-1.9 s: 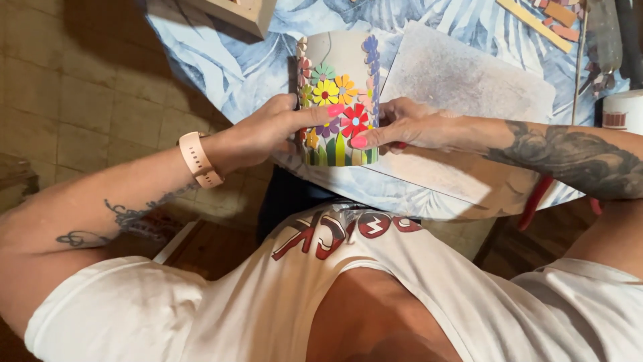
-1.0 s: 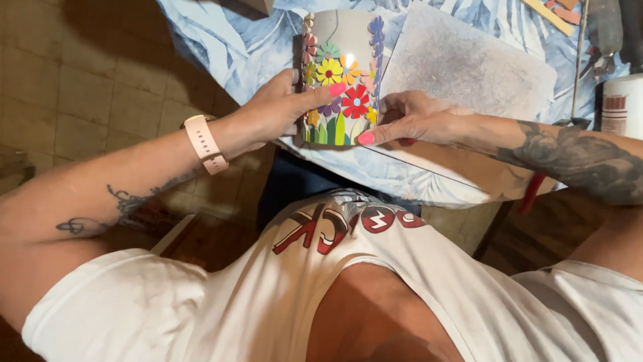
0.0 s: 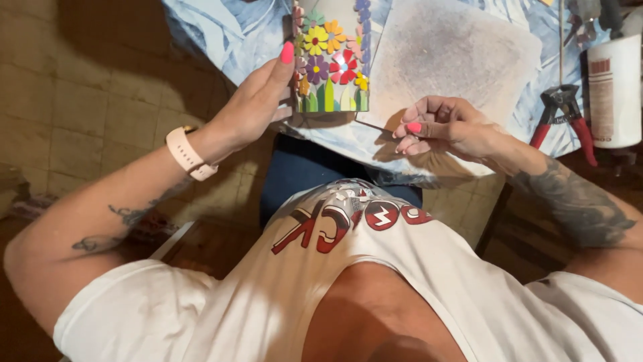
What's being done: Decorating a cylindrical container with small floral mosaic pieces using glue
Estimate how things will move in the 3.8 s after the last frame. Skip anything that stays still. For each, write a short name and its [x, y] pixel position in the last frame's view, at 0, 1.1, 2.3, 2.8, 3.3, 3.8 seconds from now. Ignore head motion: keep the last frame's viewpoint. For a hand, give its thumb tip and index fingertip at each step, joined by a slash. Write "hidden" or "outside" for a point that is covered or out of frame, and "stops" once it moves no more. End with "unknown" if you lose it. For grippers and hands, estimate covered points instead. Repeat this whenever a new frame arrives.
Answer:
white glue bottle with black nozzle: [615, 93] [615, 93] [596, 81] outside outside [640, 45]
small pale pink mosaic petal: [398, 151] [460, 145] [508, 159] [470, 143] [476, 119] [470, 129]
left hand: [290, 55]/[314, 60] [475, 152]/[496, 129] [502, 169]/[492, 156] [468, 149]/[459, 138] [474, 128]/[465, 120] [472, 133]/[463, 124]
right hand: [417, 128]/[407, 124] [484, 140]/[489, 116] [596, 102]/[641, 94] outside outside [615, 82]/outside

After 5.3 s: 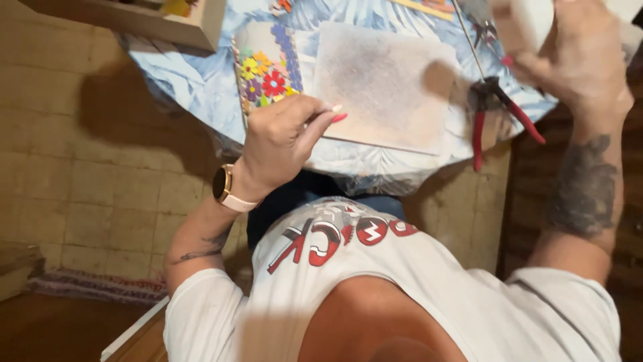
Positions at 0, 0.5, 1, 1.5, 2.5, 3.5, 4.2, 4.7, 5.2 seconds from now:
white glue bottle with black nozzle: [527, 22] [493, 50] stops
small pale pink mosaic petal: [337, 108] [321, 75] [301, 89] [309, 64] [282, 55] [284, 56] [284, 59] [288, 51] [288, 51]
left hand: [341, 114]/[328, 114] [316, 71]/[312, 86] [289, 80]/[291, 90] [240, 56]/[244, 41] [249, 57]/[256, 29] [264, 47]/[265, 33] [261, 46]/[263, 33] [264, 50]/[261, 32] [296, 91]/[279, 23]
right hand: [510, 54]/[547, 14] [426, 59]/[440, 44] [309, 88]/[304, 86] [308, 61]/[310, 58] [293, 55]/[284, 46] [300, 48]/[290, 49] [301, 58]/[288, 54] [322, 61]/[314, 59] [375, 78]/[366, 83]

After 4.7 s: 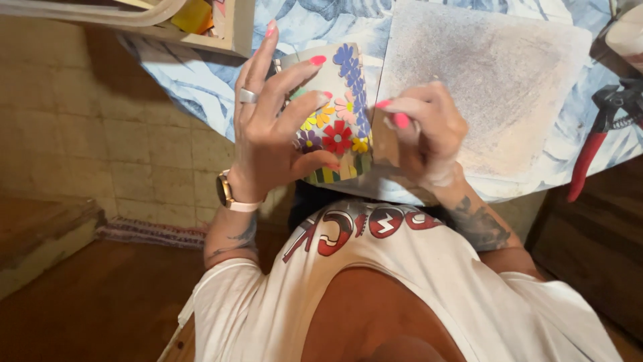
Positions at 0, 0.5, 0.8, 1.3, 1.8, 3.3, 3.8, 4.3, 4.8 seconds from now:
cylindrical container with flower mosaic: [329, 114] [338, 105] [342, 105] [343, 106] [339, 107] [335, 108] [335, 108] [338, 107] [315, 109]
left hand: [335, 168]/[321, 100] [369, 188]/[347, 88] [381, 188]/[355, 88] [376, 167]/[345, 89] [379, 165]/[340, 96] [378, 175]/[369, 91] [387, 174]/[363, 97] [383, 183]/[381, 99] [377, 185]/[346, 150]
right hand: [399, 116]/[387, 112] [469, 136]/[452, 131] [474, 135]/[456, 132] [469, 141]/[453, 136] [464, 139]/[450, 138] [461, 139]/[450, 136] [462, 139]/[450, 136] [465, 140]/[451, 135] [518, 144]/[504, 150]

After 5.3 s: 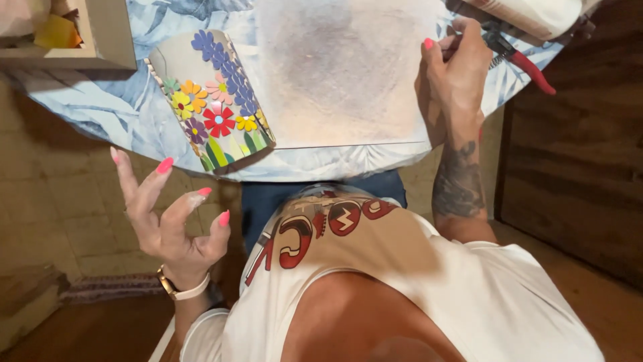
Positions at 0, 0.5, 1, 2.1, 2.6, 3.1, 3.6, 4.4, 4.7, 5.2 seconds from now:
worn square sandpaper sheet: [347, 62] [343, 72] [388, 75] [551, 100] [379, 81] [348, 77] [344, 94] stops
tiny pale mosaic piece: hidden hidden hidden hidden [385, 122] [357, 155] [382, 146] [381, 143] hidden hidden
left hand: [224, 215]/[204, 198] [233, 238]/[217, 220] [251, 249]/[236, 233] [373, 50]/[371, 62] [375, 133]/[380, 123] [357, 157]/[354, 147] [388, 155]/[383, 143] [382, 170]/[375, 145] [383, 194]/[370, 138] [374, 194]/[367, 139]
right hand: [434, 41]/[447, 29] [422, 45]/[439, 46] [484, 47]/[502, 37] [615, 114]/[630, 118] [476, 55]/[482, 47] [451, 47]/[449, 34] [386, 147]/[383, 160] [385, 144]/[385, 153] [388, 125]/[405, 130] [367, 105]/[374, 108]

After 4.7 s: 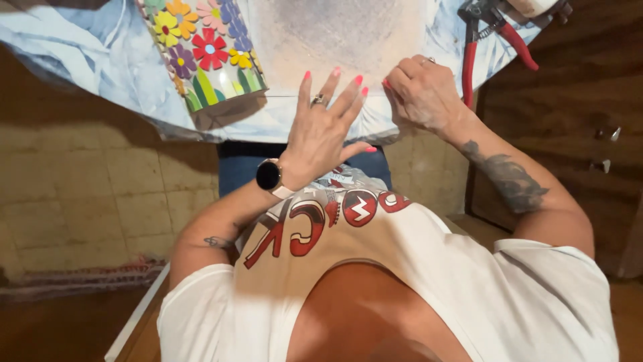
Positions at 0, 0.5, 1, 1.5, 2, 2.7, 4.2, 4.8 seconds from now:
left hand: [376, 148]/[365, 87] [366, 150]/[362, 88] [367, 152]/[362, 91] [368, 154]/[362, 90] [376, 159]/[374, 91] [363, 158]/[354, 100] [361, 103]/[369, 79] [362, 103]/[366, 87]
right hand: [383, 78]/[400, 84] [362, 55]/[370, 58] [295, 31]/[302, 33] [288, 31]/[293, 32] [415, 68]/[429, 70] unknown

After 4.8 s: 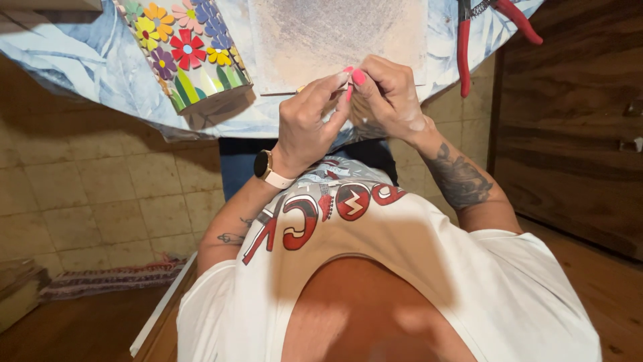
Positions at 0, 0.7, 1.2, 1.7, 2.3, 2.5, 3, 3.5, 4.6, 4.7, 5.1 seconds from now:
tiny pale mosaic piece: [351, 80] hidden hidden [332, 75] hidden hidden hidden [341, 82] hidden hidden [359, 62]
left hand: [346, 91]/[347, 74] [349, 131]/[324, 90] [352, 143]/[324, 89] [329, 91]/[322, 60] [341, 105]/[331, 86] [347, 127]/[324, 94] [353, 133]/[326, 93] [336, 97]/[339, 73] [354, 136]/[326, 92] [354, 137]/[325, 93] [347, 102]/[335, 67]
right hand: [356, 74]/[358, 90] [343, 67]/[355, 72] [359, 65]/[366, 58] [335, 73]/[345, 82] [366, 73]/[376, 76] [338, 62]/[345, 66] [409, 44]/[416, 31] [345, 83]/[353, 93] unknown

